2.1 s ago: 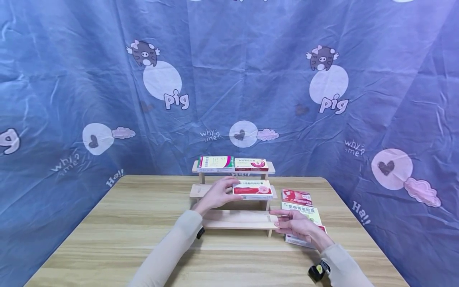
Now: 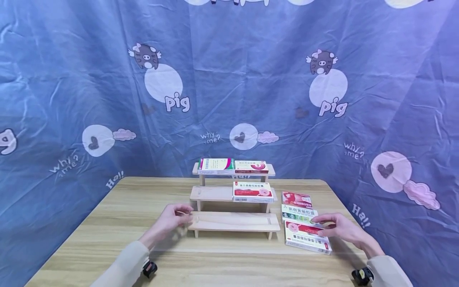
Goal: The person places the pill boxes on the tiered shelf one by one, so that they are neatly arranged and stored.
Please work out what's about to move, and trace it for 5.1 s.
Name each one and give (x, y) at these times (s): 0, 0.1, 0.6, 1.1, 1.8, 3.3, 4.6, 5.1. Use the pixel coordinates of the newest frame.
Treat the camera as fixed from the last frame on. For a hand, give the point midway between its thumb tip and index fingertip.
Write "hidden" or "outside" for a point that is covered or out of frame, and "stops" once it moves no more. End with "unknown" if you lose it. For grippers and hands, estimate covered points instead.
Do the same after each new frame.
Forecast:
white and red pill box: (308, 237) (308, 237) (307, 237) (306, 239) (304, 238) (284, 213) (240, 198) (226, 190)
right hand: (322, 231) (324, 233) (325, 239) (327, 247) (325, 244) (306, 220) (261, 203) (247, 194)

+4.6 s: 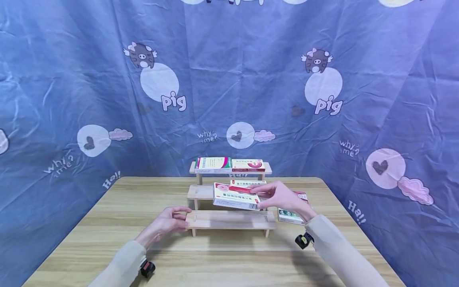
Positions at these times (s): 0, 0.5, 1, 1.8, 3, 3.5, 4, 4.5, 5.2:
white and red pill box: (237, 196) (223, 188) (210, 187) stops
right hand: (258, 201) (244, 193) (229, 189) (225, 191) (227, 187) (231, 184) (243, 181) (260, 179) (282, 184)

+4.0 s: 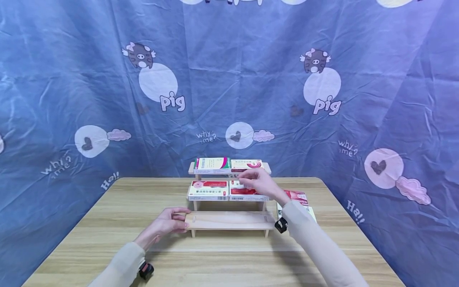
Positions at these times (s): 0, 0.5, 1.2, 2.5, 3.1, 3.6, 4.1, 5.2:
right hand: (243, 182) (259, 179) (281, 184) (309, 210) (314, 215) (313, 221) (314, 223) (320, 214)

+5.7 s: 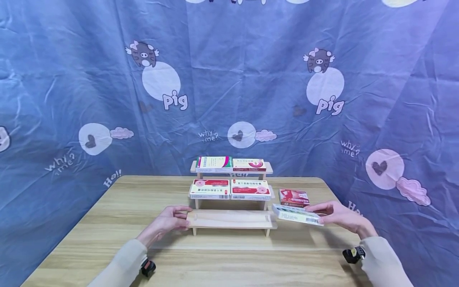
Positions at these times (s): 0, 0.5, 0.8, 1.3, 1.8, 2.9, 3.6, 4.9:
white and green pill box: (297, 214) (280, 218) (271, 216) (258, 218) (249, 217) (226, 216) (216, 216) (210, 216)
right hand: (320, 218) (303, 221) (293, 221) (280, 221) (269, 222) (245, 222) (234, 220) (227, 221)

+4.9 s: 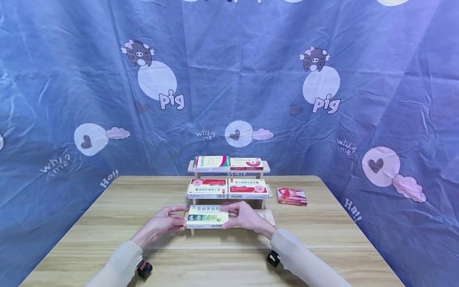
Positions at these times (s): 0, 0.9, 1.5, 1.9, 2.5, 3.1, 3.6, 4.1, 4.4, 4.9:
right hand: (225, 221) (235, 216) (256, 216) (273, 206) (284, 196) (291, 198) (296, 196) (298, 200) (299, 203) (300, 205)

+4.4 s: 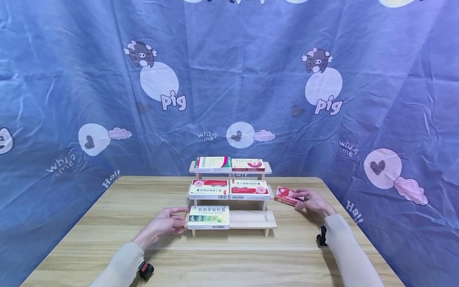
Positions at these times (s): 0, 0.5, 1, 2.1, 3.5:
small red pill box: (289, 197) (289, 198) (292, 200) (288, 215) hidden
right hand: (300, 204) (301, 206) (304, 207) (306, 221) unknown

